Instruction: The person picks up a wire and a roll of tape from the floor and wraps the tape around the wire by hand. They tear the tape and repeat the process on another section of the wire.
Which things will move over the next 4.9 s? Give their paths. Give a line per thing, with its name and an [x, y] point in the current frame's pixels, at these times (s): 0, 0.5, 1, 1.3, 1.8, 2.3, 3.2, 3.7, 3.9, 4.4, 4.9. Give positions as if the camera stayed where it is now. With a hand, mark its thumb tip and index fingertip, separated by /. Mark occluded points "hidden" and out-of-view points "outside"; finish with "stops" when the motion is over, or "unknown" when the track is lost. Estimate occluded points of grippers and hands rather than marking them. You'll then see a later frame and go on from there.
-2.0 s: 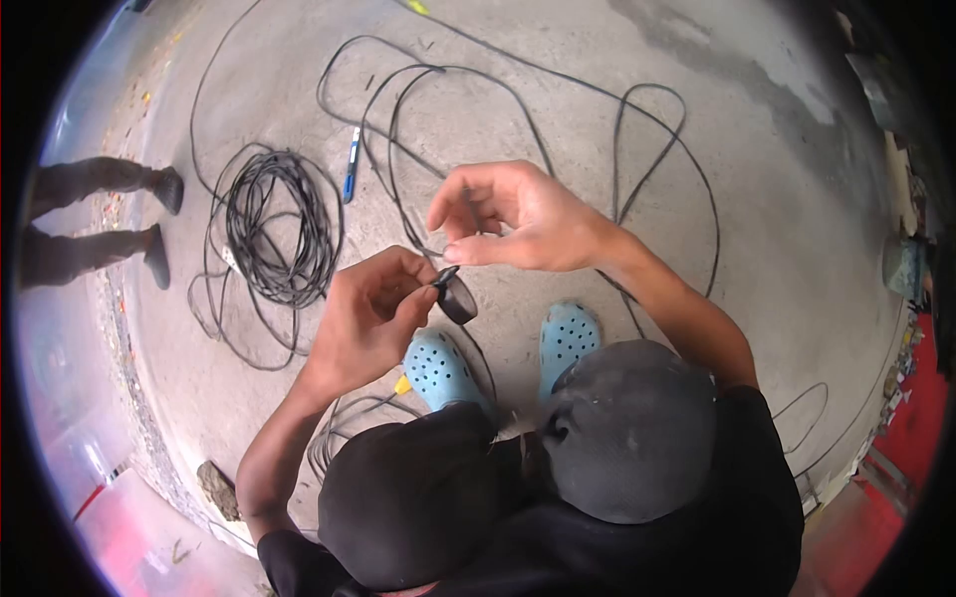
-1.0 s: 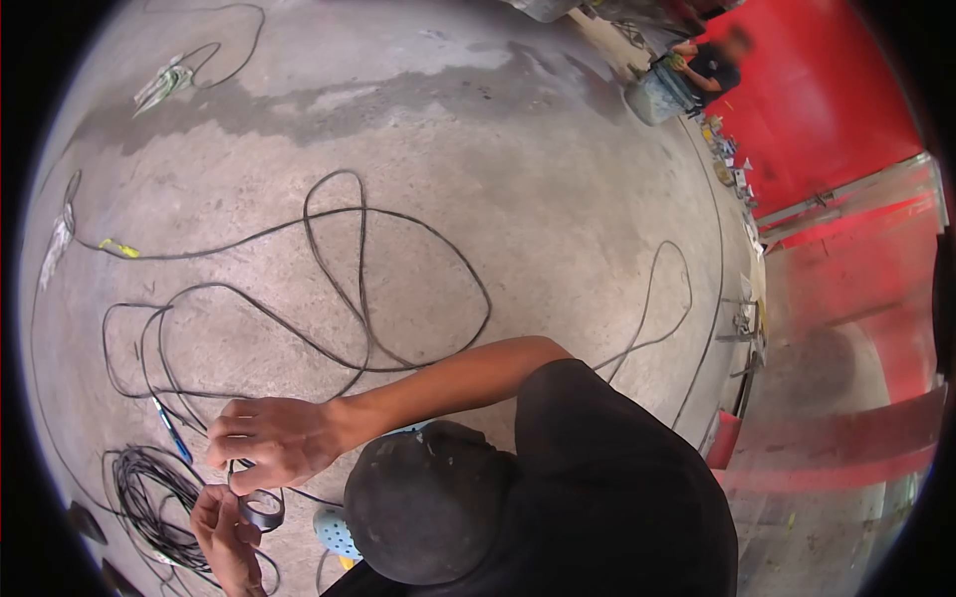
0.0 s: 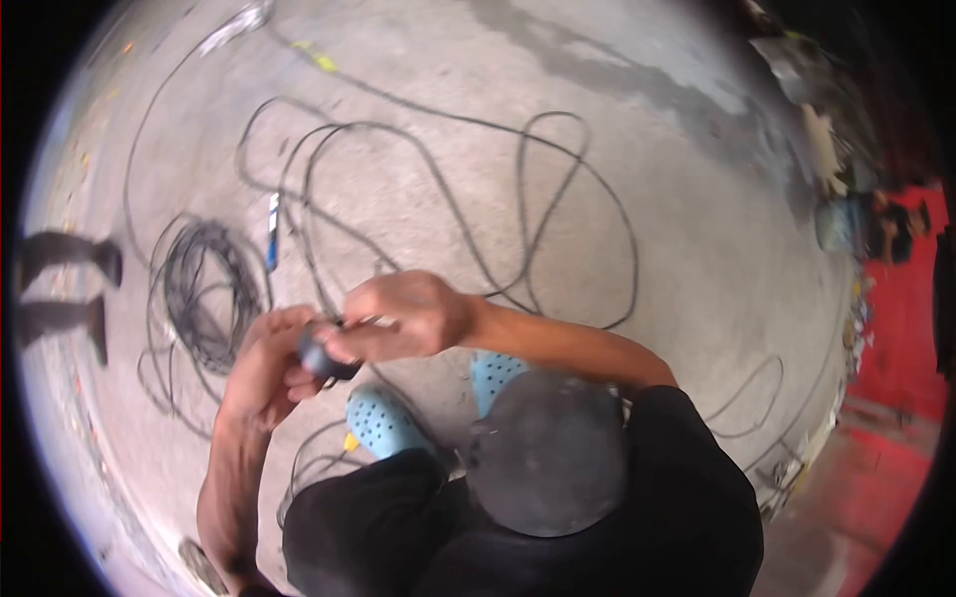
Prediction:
black electrical tape roll: [327, 352] [337, 283] [314, 282] [310, 278] [306, 305] [308, 328] [344, 371] [345, 373] [341, 316] [318, 280] [297, 304]
long black spliced wire: [329, 321] [323, 317] [315, 323] [318, 333] [329, 347] [342, 341] [330, 334] [339, 329] [332, 333] [326, 336] [318, 345]
left hand: [314, 322]/[324, 331] [312, 323]/[318, 323] [300, 330]/[294, 333] [304, 346]/[295, 345] [303, 360]/[308, 357] [306, 361]/[318, 333] [310, 347]/[317, 356] [316, 336]/[324, 349] [313, 334]/[320, 349] [319, 351]/[309, 356] [295, 363]/[297, 342]
right hand: [355, 343]/[341, 347] [339, 311]/[329, 307] [328, 310]/[320, 307] [319, 316]/[314, 305] [317, 334]/[315, 326] [314, 333]/[324, 336] [354, 330]/[346, 355] [349, 337]/[342, 365] [349, 335]/[335, 337] [322, 317]/[334, 307] [302, 334]/[319, 335]

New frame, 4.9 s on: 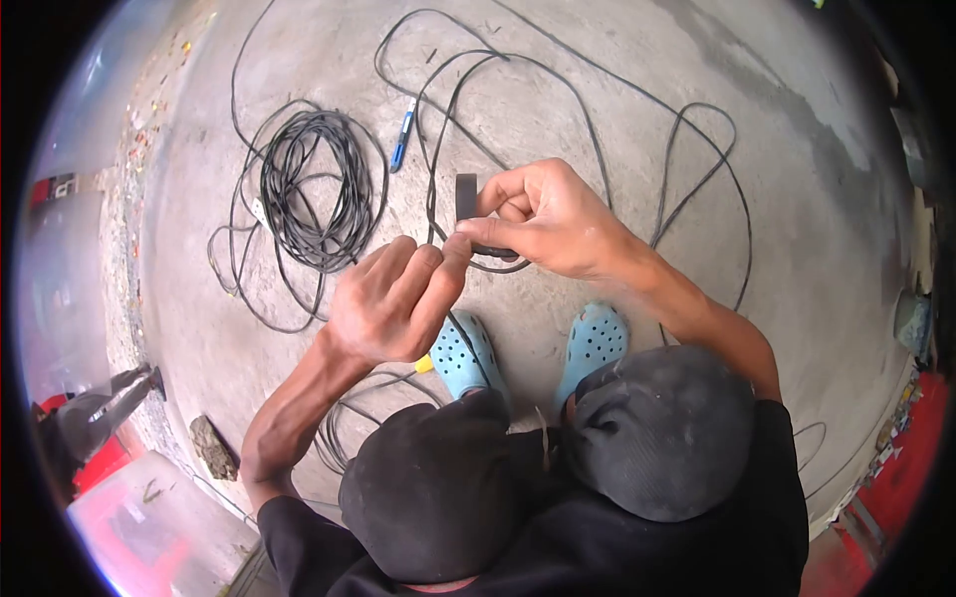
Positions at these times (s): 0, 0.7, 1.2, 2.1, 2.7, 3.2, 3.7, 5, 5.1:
black electrical tape roll: [466, 199] [476, 271] [471, 282] [462, 246] [484, 191] [483, 182] [484, 179] [484, 243] [491, 260]
long black spliced wire: [478, 249] [470, 237] [468, 242] [447, 238] [467, 246] [467, 244] [470, 236] [488, 225] [491, 230]
left hand: [439, 262]/[460, 239] [434, 258]/[437, 263] [440, 253]/[436, 265] [420, 241]/[436, 248] [450, 248]/[457, 265] [448, 261]/[460, 254] [442, 239]/[457, 221] [461, 234]/[462, 237] [465, 236]/[465, 243]
right hand: [465, 232]/[479, 239] [505, 235]/[488, 245] [484, 258]/[463, 274] [486, 258]/[455, 247] [474, 240]/[477, 220] [472, 226]/[477, 216] [483, 228]/[497, 223] [519, 242]/[512, 239] [519, 242]/[507, 242]

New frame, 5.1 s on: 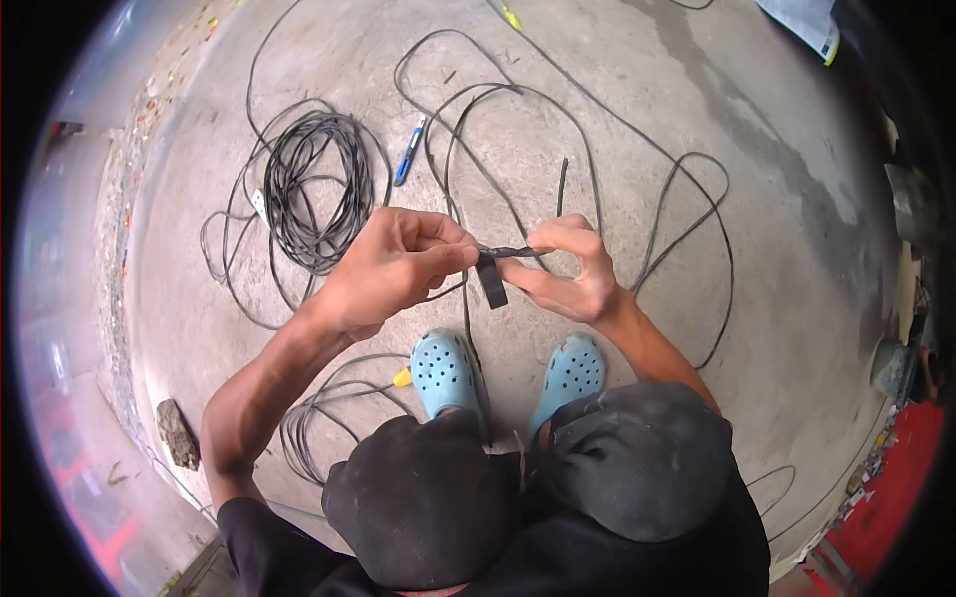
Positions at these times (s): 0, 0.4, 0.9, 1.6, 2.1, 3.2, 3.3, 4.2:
black electrical tape roll: [491, 281] [492, 284] [476, 284] [516, 218] [485, 275] [478, 217] [475, 221] [470, 248]
long black spliced wire: [496, 252] [495, 249] [479, 239] [473, 248] [464, 262] [465, 274] [465, 276] [473, 265]
left hand: [473, 255]/[471, 261] [470, 250]/[471, 261] [449, 240]/[453, 253] [457, 247]/[458, 267] [447, 272]/[443, 286] [439, 287]/[446, 285] [438, 288]/[446, 281] [447, 269]/[452, 255]
right hand: [518, 267]/[510, 265] [493, 285]/[503, 273] [486, 260]/[474, 276] [490, 244]/[477, 223] [496, 276]/[463, 269] [465, 257]/[458, 246] [465, 258]/[457, 251] [492, 279]/[489, 247]

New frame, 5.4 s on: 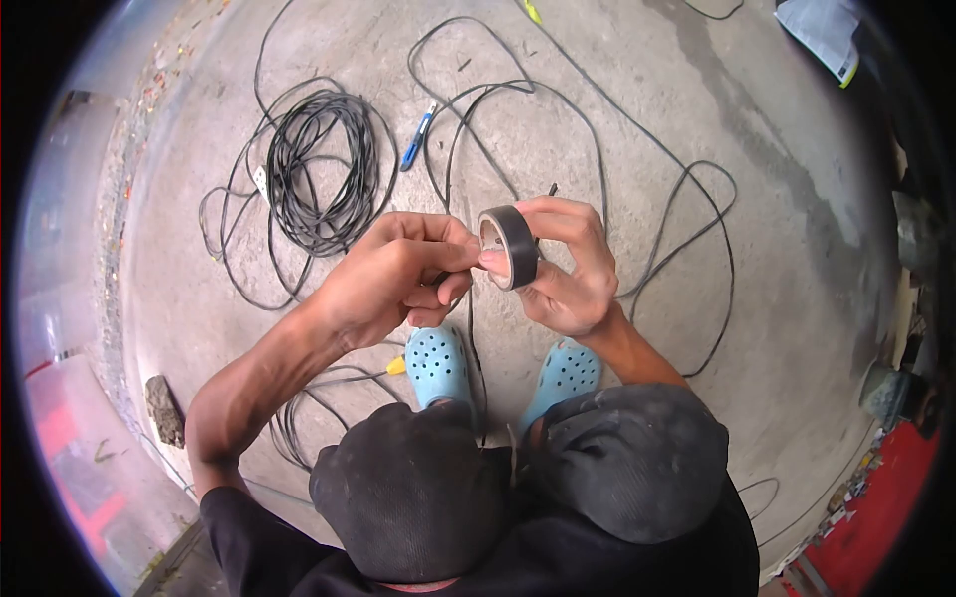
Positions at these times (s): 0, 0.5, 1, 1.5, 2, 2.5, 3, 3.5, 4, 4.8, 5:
black electrical tape roll: [506, 248] [526, 207] [521, 206] [513, 225] [519, 195] [507, 205] [474, 193] [515, 202] [511, 228] [455, 219] [462, 198]
long black spliced wire: [485, 248] [496, 249] [485, 255] [488, 258] [495, 259] [520, 259] [485, 187] [508, 182] [504, 198] [453, 194] [462, 173]
left hand: [472, 247]/[471, 268] [486, 257]/[481, 274] [468, 265]/[459, 271] [478, 269]/[468, 282] [469, 269]/[473, 268] [458, 256]/[504, 232] [468, 197]/[471, 201] [491, 180]/[494, 188] [491, 201]/[495, 212] [432, 205]/[453, 209] [417, 178]/[432, 188]
right hand: [495, 262]/[489, 254] [510, 240]/[513, 226] [500, 243]/[499, 230] [500, 250]/[498, 241] [494, 232]/[501, 222] [501, 236]/[516, 242] [507, 167]/[501, 155] [545, 216]/[535, 189] [522, 258]/[539, 239] [488, 220]/[486, 213] [490, 215]/[490, 214]

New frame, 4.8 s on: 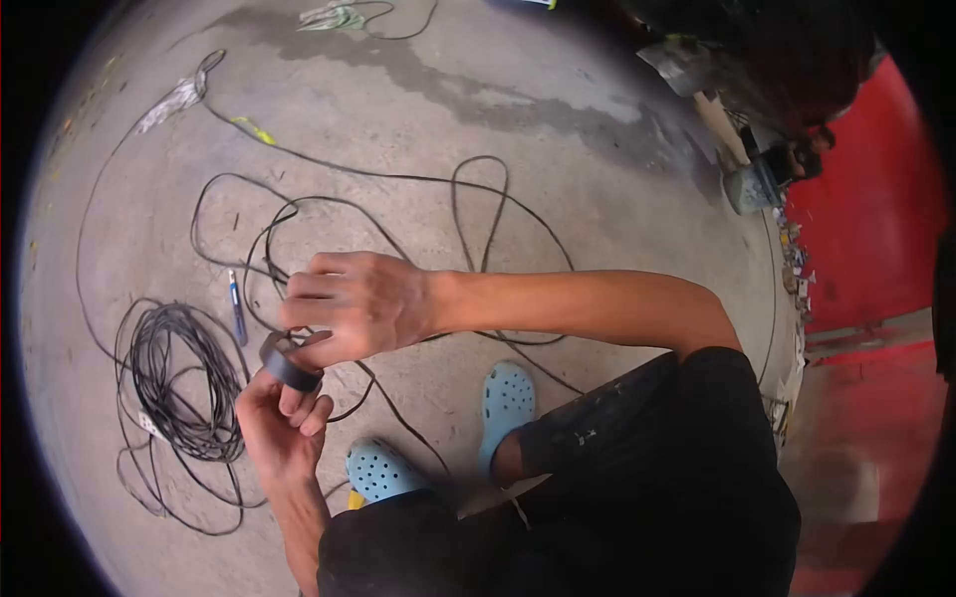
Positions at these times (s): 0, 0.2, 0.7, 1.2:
black electrical tape roll: [291, 363] [284, 346] [309, 325] [321, 263]
long black spliced wire: [279, 346] [275, 326] [295, 306] [320, 303]
left hand: [273, 363]/[287, 356] [252, 349]/[266, 350] [264, 313]/[285, 312] [314, 312]/[328, 322]
right hand: [313, 348]/[307, 344] [310, 344]/[309, 344] [336, 321]/[329, 321] [325, 291]/[304, 277]

